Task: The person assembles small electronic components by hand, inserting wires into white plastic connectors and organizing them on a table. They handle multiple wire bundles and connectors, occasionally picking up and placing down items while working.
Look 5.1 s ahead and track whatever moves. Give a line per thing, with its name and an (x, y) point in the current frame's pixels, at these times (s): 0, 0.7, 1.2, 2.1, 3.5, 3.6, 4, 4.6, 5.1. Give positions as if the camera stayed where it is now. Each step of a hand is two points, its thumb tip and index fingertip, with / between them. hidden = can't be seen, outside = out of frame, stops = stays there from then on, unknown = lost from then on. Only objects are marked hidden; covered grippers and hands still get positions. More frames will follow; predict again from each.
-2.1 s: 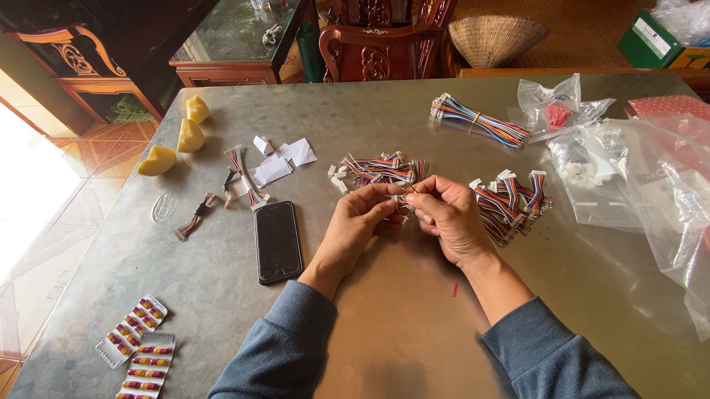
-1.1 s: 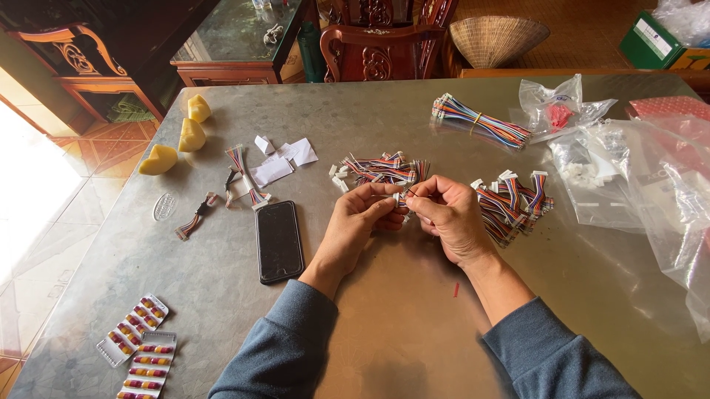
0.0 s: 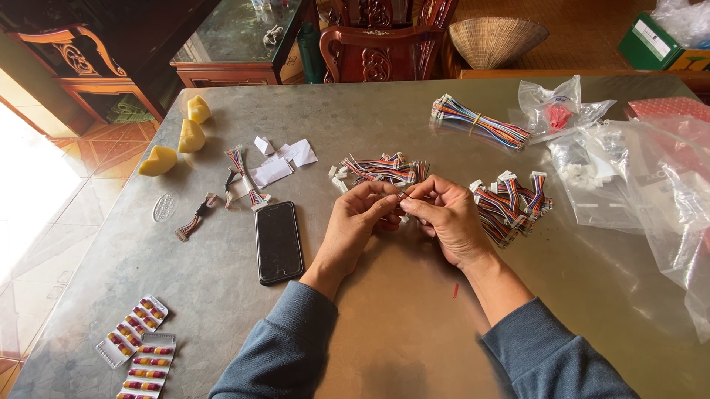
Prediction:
multicolored wire harness with white connectors: (407, 202) (408, 203) (408, 204) (409, 205) (442, 199) (463, 200) hidden hidden hidden
left hand: (396, 197)/(397, 191) (395, 201)/(401, 191) (396, 202)/(402, 191) (396, 203)/(402, 193) (398, 198)/(398, 176) (378, 186)/(381, 174) (360, 192)/(367, 181) (380, 206)/(383, 199) (377, 207)/(381, 187)
right hand: (400, 202)/(409, 202) (406, 205)/(415, 202) (404, 207)/(415, 204) (406, 202)/(415, 202) (431, 191)/(439, 190) (461, 190)/(463, 189) (426, 184)/(424, 167) (410, 174)/(406, 161) (422, 188)/(422, 186)

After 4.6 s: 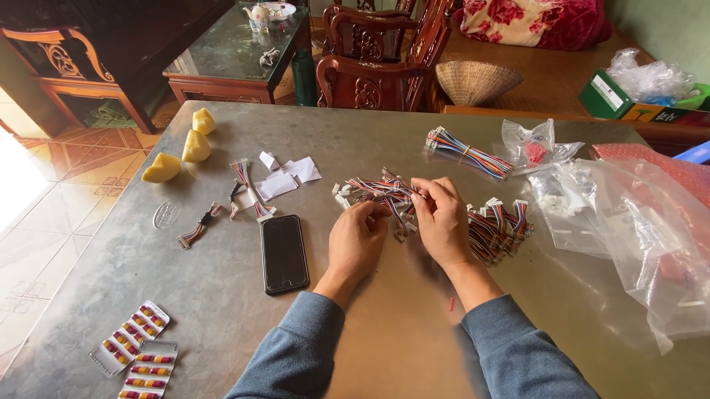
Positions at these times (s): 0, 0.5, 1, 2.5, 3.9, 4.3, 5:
multicolored wire bundle with white plug: (416, 195) (425, 195) (420, 206) (417, 219) (433, 211) (433, 211) (420, 216)
small white plastic connector: hidden hidden hidden hidden (390, 233) (393, 226) (397, 213)
left hand: (386, 223)/(389, 216) (384, 223)/(388, 205) (407, 220)/(410, 220) (411, 227)/(410, 231) (390, 241)/(390, 234) (395, 228)/(392, 220) (396, 211)/(399, 202)
right hand: (415, 195)/(412, 183) (427, 208)/(427, 206) (412, 215)/(411, 220) (414, 206)/(417, 208) (430, 214)/(427, 209) (425, 215)/(427, 212) (408, 225)/(412, 221)

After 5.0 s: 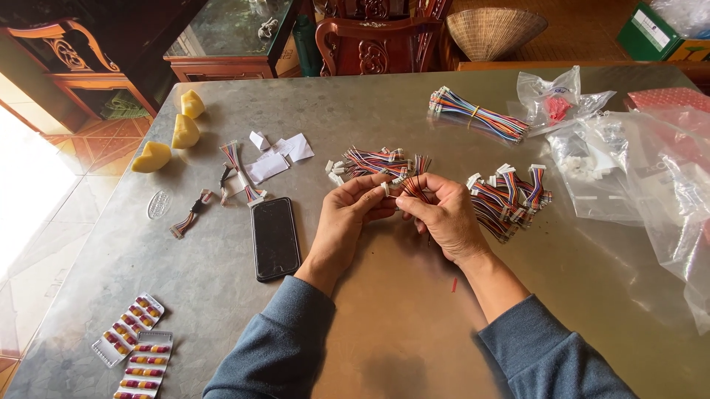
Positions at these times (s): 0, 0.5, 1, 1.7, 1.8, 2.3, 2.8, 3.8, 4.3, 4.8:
left hand: (383, 188)/(388, 178) (385, 191)/(390, 183) (386, 191)/(394, 182) (391, 200)/(396, 178) (391, 200)/(395, 177) (391, 202)/(397, 179) (391, 199)/(398, 184) (392, 202)/(397, 181) (392, 199)/(397, 185) (393, 192)/(397, 188)

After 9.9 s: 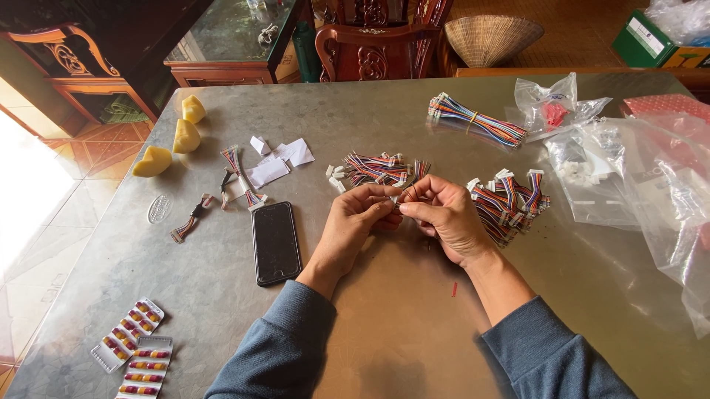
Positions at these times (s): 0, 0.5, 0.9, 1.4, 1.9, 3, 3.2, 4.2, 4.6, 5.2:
right hand: (402, 209)/(408, 204) (401, 210)/(406, 205) (405, 208)/(413, 205) (405, 211)/(413, 208) (406, 202)/(411, 201) (405, 208)/(413, 206) (404, 209)/(412, 206) (408, 193)/(410, 194) stops

